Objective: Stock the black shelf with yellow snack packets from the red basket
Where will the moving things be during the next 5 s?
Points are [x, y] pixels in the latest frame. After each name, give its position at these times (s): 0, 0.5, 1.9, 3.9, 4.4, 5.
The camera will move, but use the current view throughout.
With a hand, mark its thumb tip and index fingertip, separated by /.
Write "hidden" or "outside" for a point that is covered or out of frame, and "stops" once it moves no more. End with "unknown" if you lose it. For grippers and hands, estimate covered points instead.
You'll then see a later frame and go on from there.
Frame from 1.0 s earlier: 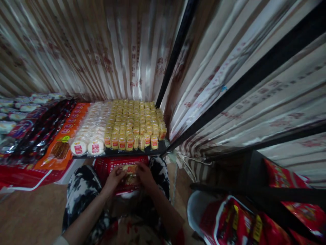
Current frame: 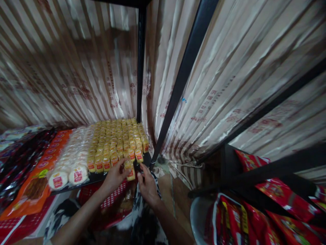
yellow snack packet: [130, 170] [144, 149] [147, 147] stops
left hand: [130, 172]/[130, 163] [144, 150]/[145, 145] [147, 148]/[148, 143] unknown
right hand: [137, 176]/[137, 164] [136, 172]/[136, 159] [145, 162]/[148, 152] unknown

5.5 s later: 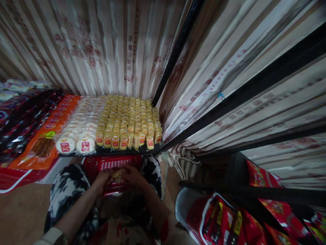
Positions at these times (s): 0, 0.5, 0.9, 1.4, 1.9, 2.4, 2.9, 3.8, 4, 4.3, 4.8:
yellow snack packet: [118, 174] [126, 170] [131, 168] [138, 155] [160, 140] [163, 139] [162, 137] [163, 140] stops
left hand: [115, 171]/[115, 173] [121, 167]/[120, 174] [132, 170]/[128, 167] [136, 155]/[132, 147] [158, 141]/[161, 134] [161, 142]/[162, 137] [161, 140]/[161, 137] [149, 154]/[151, 148] [150, 154]/[152, 148] [149, 152]/[151, 146] [149, 150]/[150, 141]
right hand: [120, 173]/[119, 168] [132, 164]/[130, 167] [139, 161]/[132, 165] [150, 158]/[147, 153] [149, 161]/[149, 151] [154, 157]/[159, 147] [153, 153]/[160, 142] [151, 156]/[154, 145] [150, 156]/[152, 146] [151, 155]/[153, 146] [151, 155]/[159, 146]

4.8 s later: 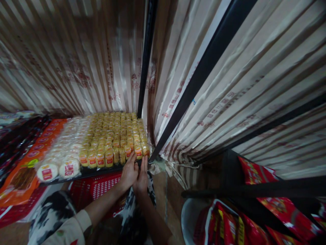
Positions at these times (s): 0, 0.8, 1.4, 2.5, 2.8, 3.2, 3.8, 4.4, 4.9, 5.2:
left hand: [135, 163]/[137, 154] [136, 161]/[138, 152] [136, 163]/[138, 153] [131, 166]/[134, 159] [130, 167]/[135, 163] [129, 166]/[134, 160] [127, 150]/[128, 144] [131, 149]/[131, 146] stops
right hand: [137, 168]/[144, 157] [139, 164]/[144, 154] [138, 166]/[143, 156] [133, 168]/[132, 157] [133, 168]/[132, 158] [132, 167]/[131, 158] [133, 168]/[133, 157] [139, 167]/[138, 157] [138, 167]/[137, 156] [132, 170]/[128, 157]

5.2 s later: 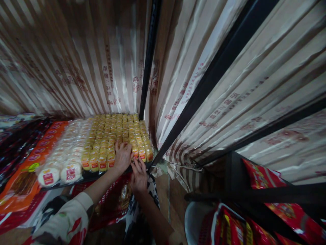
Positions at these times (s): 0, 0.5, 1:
left hand: [133, 152]/[133, 151] [131, 152]/[132, 147] [123, 180]/[128, 169]

